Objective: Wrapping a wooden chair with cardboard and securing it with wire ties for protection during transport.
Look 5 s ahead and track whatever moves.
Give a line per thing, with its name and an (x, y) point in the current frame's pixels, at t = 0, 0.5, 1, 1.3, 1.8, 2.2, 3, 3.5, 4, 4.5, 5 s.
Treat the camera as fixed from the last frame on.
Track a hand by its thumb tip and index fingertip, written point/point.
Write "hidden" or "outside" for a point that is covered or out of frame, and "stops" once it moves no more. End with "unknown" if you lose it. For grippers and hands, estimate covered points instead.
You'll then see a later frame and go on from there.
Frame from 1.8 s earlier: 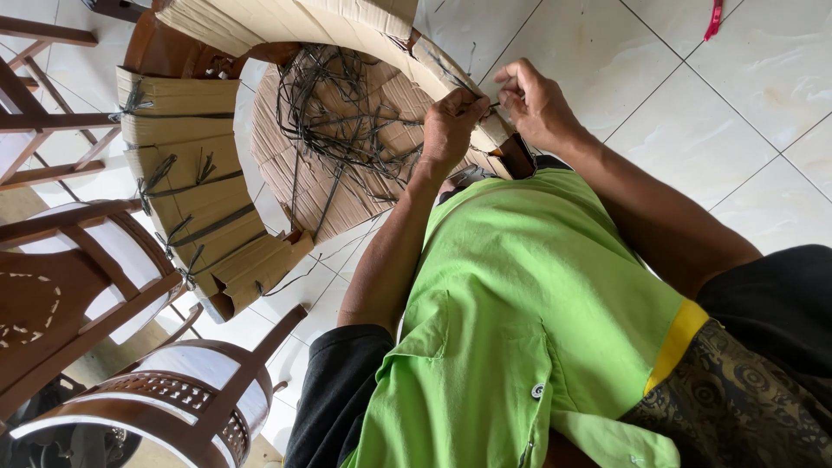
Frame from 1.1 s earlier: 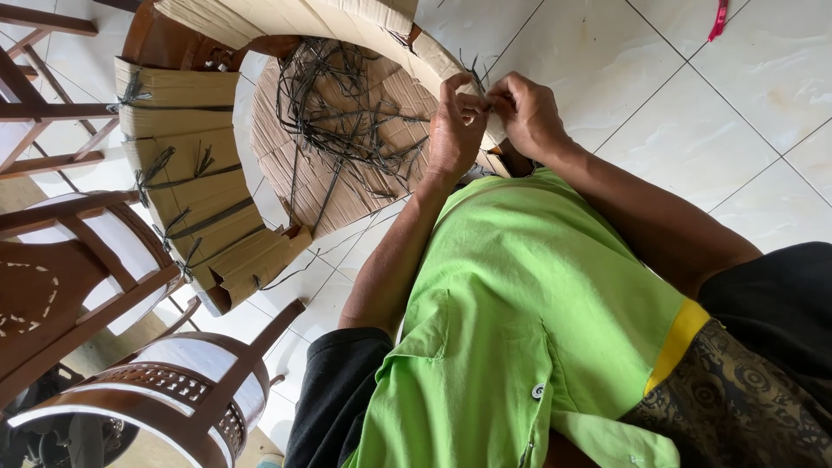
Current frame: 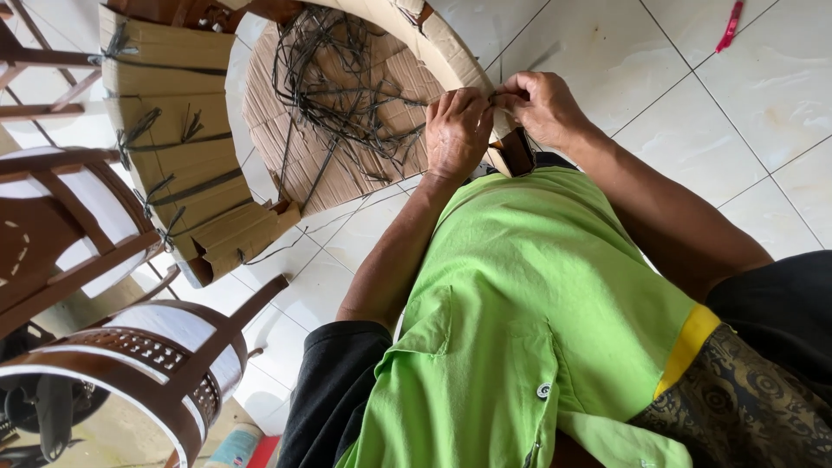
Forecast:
dark gray tie string: hidden hidden hidden hidden (370, 103) (329, 52) (416, 13) (441, 42) (455, 52) (481, 66) (496, 79)
left hand: (493, 107)/(486, 104) (467, 128)/(467, 128) (406, 166)/(408, 170) (383, 137)/(386, 118) (396, 117)/(391, 121) (328, 64)/(327, 77) (307, 76)/(312, 86) (305, 113)/(306, 126) (377, 75)/(402, 94) (411, 42)/(443, 51) (422, 40)/(458, 42)
right hand: (497, 104)/(495, 101) (511, 89)/(519, 91) (446, 63)/(452, 32) (427, 42)/(437, 20) (444, 60)/(452, 37) (428, 51)/(448, 29) outside outside outside/(556, 9) (561, 16)/(560, 32) (561, 25)/(559, 41)

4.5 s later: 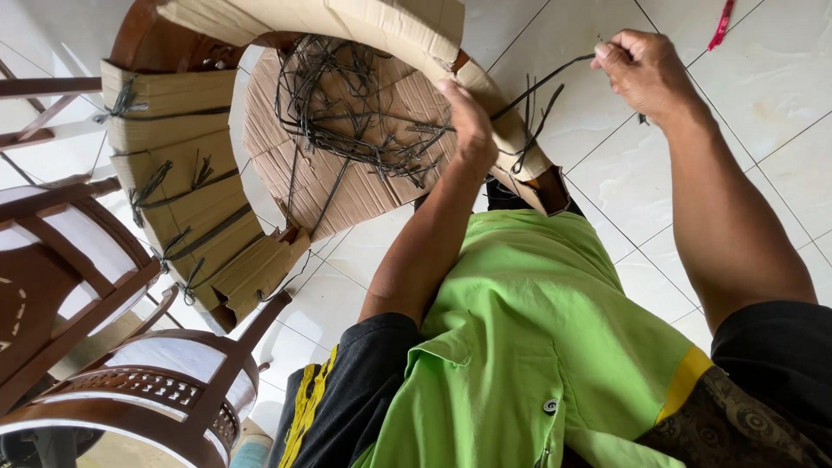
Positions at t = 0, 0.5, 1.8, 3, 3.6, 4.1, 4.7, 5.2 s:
dark gray tie string: (514, 101) (524, 109) (489, 109) (494, 54) (508, 70) (493, 85) (485, 81) (487, 99)
left hand: (442, 82)/(467, 82) (442, 68)/(474, 64) (421, 112)/(426, 111) (460, 48)/(476, 71) (512, 81)/(510, 88) (491, 67)/(491, 93) (489, 61)/(483, 78) (460, 75)/(462, 50)
right hand: (600, 54)/(598, 69) (597, 59)/(593, 75) (502, 24)/(490, 46) (520, 67)/(523, 74) (509, 68)/(515, 60) (517, 73)/(518, 82) (495, 94)/(496, 73) (495, 101)/(504, 102)

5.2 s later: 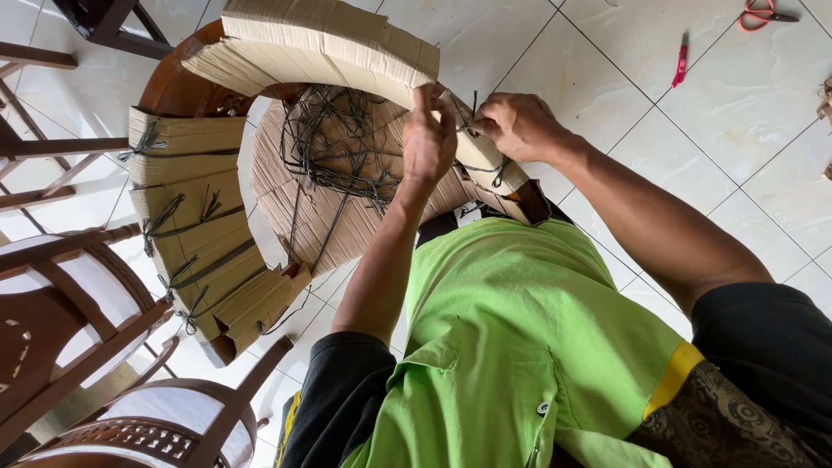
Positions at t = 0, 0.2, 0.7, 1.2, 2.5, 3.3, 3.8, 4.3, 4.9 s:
dark gray tie string: (469, 125) (474, 125) (473, 127) (464, 135) (475, 106) (465, 109) (463, 121) (469, 121) (470, 120)
left hand: (444, 105)/(444, 85) (489, 149)/(478, 126) (479, 142)/(474, 144) (438, 159)/(437, 170) (480, 110)/(480, 121) (465, 121)/(446, 98) (455, 136)/(451, 85) (463, 128)/(462, 124) (474, 131)/(469, 134)
right hand: (476, 127)/(484, 128) (481, 131)/(480, 136) (478, 127)/(482, 132) (484, 110)/(502, 113) (484, 102)/(486, 104) (469, 119)/(469, 117) (474, 131)/(471, 125) (473, 126)/(468, 130) (473, 118)/(478, 124)

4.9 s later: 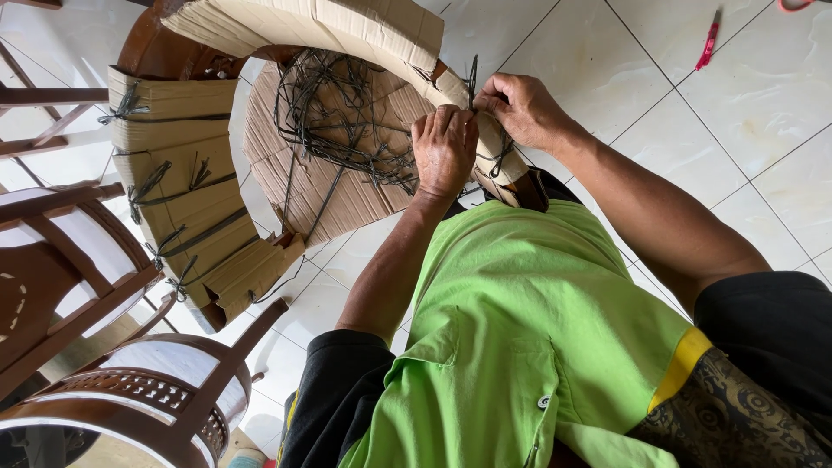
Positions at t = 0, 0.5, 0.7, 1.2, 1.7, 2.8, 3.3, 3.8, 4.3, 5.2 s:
dark gray tie string: hidden hidden hidden hidden hidden (317, 162) (297, 179) (278, 168) (310, 135) (421, 25)
left hand: (474, 116)/(469, 118) (461, 130)/(458, 138) (459, 132)/(456, 139) (400, 175)/(409, 186) (370, 175)/(377, 176) (318, 162)/(323, 165) (313, 189)/(299, 196) (257, 162)/(266, 168) (229, 190)/(236, 180) (337, 105)/(339, 92)
right hand: (474, 101)/(480, 107) (487, 88)/(503, 94) (489, 87)/(505, 94) (440, 86)/(452, 37) (440, 95)/(443, 67) (448, 94)/(461, 69) (448, 86)/(458, 67) (320, 188)/(332, 196) (383, 78)/(393, 97) outside

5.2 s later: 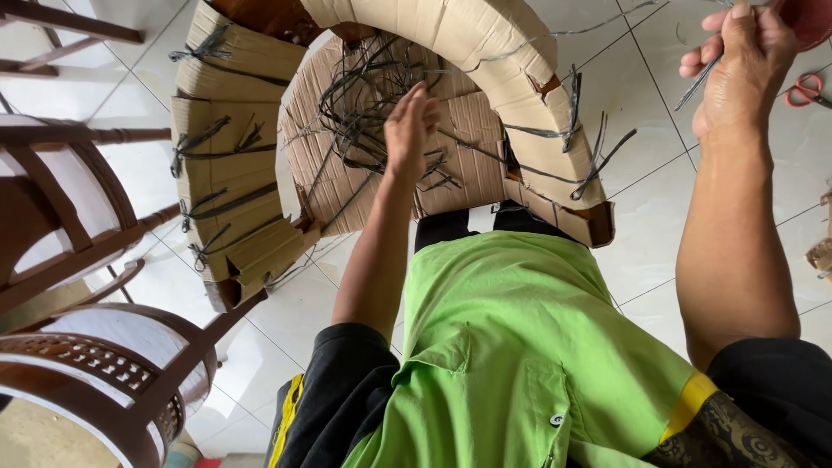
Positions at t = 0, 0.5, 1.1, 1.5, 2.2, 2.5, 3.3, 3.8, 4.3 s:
dark gray tie string: (546, 36) (584, 50) (562, 94) (528, 103) (519, 14) outside (555, 14) (531, 9) (522, 4)
left hand: (424, 97)/(422, 84) (455, 36)/(469, 43) (498, 14)/(496, 30) (461, 55)/(461, 64) (479, 35)/(476, 37) (470, 53)/(469, 48) (533, 37)/(532, 41) (533, 25)/(529, 51) (543, 7)/(540, 53)
right hand: (742, 10)/(722, 27) (697, 26)/(683, 42) (602, 69)/(598, 87) (535, 44)/(524, 65) outside/(525, 7) outside outside (539, 18)/(550, 19) (547, 8)/(548, 9)

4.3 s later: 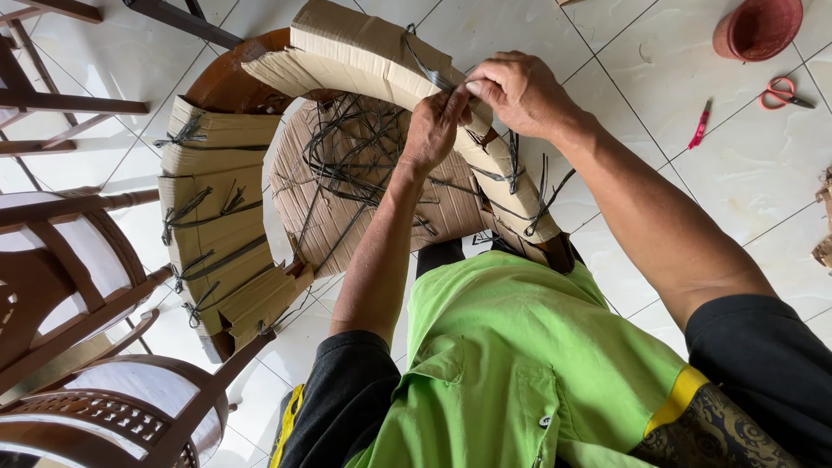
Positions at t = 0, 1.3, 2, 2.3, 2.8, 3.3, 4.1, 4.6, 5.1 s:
dark gray tie string: (447, 85) (463, 101) (469, 123) (468, 125) (455, 124) (456, 125) (451, 111) (446, 105) (467, 85)
left hand: (463, 88)/(473, 120) (441, 98)/(437, 84) (479, 139)/(464, 110) (458, 138)/(457, 148) (394, 145)/(398, 176) (389, 153)/(391, 164) (420, 113)/(423, 123) (420, 108)/(427, 120) (461, 92)/(464, 93)
right hand: (470, 86)/(472, 86) (465, 118)/(469, 121) (472, 120)/(464, 123) (472, 113)/(469, 118) (487, 109)/(492, 108) (493, 102)/(482, 101) (502, 81)/(499, 102) (477, 86)/(480, 100) (491, 65)/(492, 71)

